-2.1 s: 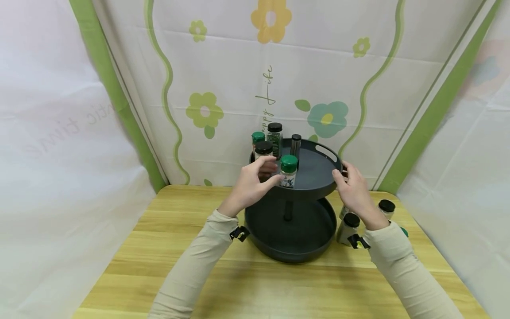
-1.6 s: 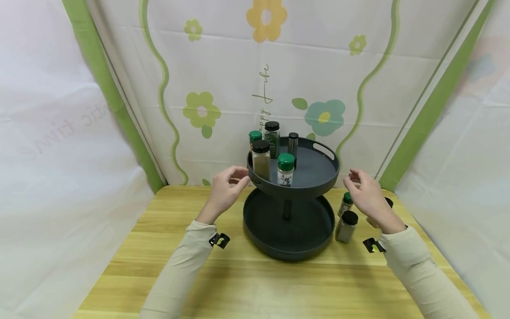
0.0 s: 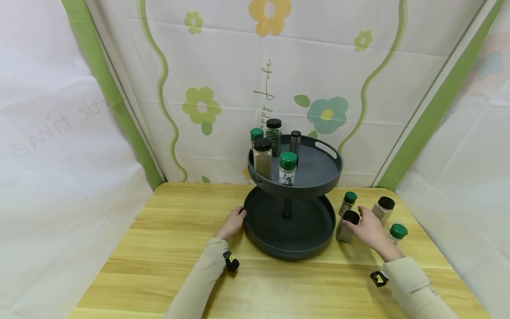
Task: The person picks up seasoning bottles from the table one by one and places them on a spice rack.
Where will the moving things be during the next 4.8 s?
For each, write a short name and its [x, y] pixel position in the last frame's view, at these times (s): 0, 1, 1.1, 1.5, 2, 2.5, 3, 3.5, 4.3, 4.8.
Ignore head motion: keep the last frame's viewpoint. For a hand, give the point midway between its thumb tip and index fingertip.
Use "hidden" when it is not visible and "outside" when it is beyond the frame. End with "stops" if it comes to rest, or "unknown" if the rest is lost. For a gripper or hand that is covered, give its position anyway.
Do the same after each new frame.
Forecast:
black-capped spice jar: [347, 226] [348, 226] [348, 226] [348, 226] [348, 227] [347, 228] [349, 224] [347, 223] [323, 222] [307, 227]
right hand: [353, 215] [348, 224] [348, 224] [349, 223] [350, 224] [350, 224] [352, 226] [348, 223] [323, 222] [304, 224]

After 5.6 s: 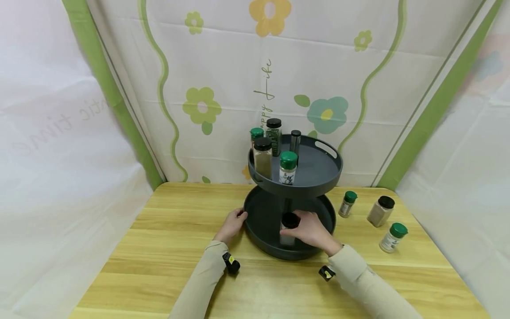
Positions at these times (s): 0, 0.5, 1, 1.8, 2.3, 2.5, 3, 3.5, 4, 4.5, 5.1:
black-capped spice jar: [288, 229] [281, 228] [277, 228] [269, 228] stops
right hand: [285, 230] [278, 230] [273, 231] [265, 231] [268, 229] [278, 226] [303, 217] [329, 212] [352, 207] [371, 212] [385, 222]

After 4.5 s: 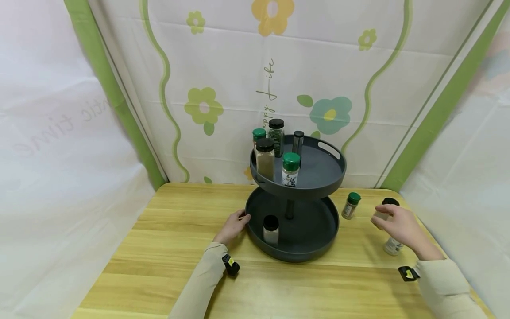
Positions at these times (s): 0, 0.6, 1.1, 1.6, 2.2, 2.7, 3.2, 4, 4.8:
green-capped bottle of pale seasoning: [394, 245] [394, 245] [397, 240] [397, 239] [393, 236] [389, 231] [383, 227] [363, 225] [341, 221]
right hand: [375, 214] [390, 225] [396, 230] [399, 241] [396, 235] [391, 233] [385, 228] [365, 226] [341, 219]

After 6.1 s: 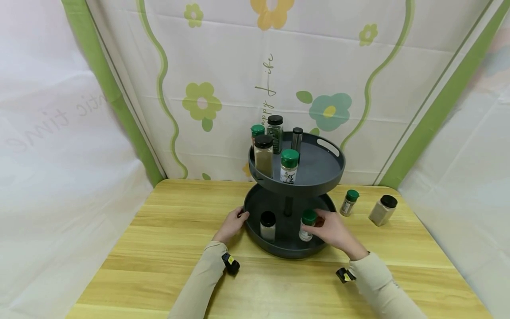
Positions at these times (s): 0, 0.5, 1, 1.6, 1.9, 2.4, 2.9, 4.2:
green-capped bottle of pale seasoning: [308, 225] [302, 232] [297, 237] [292, 238] stops
right hand: [306, 228] [300, 233] [295, 240] [289, 241] [287, 240] [286, 241] [294, 240] [337, 224]

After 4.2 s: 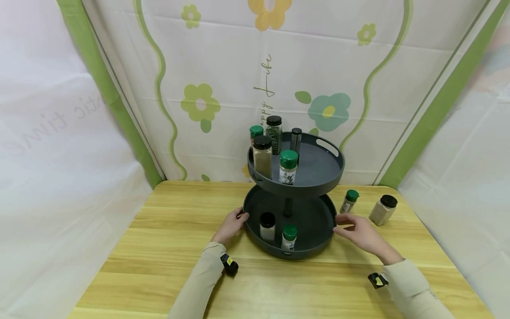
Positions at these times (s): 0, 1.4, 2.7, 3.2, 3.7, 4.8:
right hand: [337, 224] [356, 207] [355, 198] [354, 197] [354, 199] [347, 197]

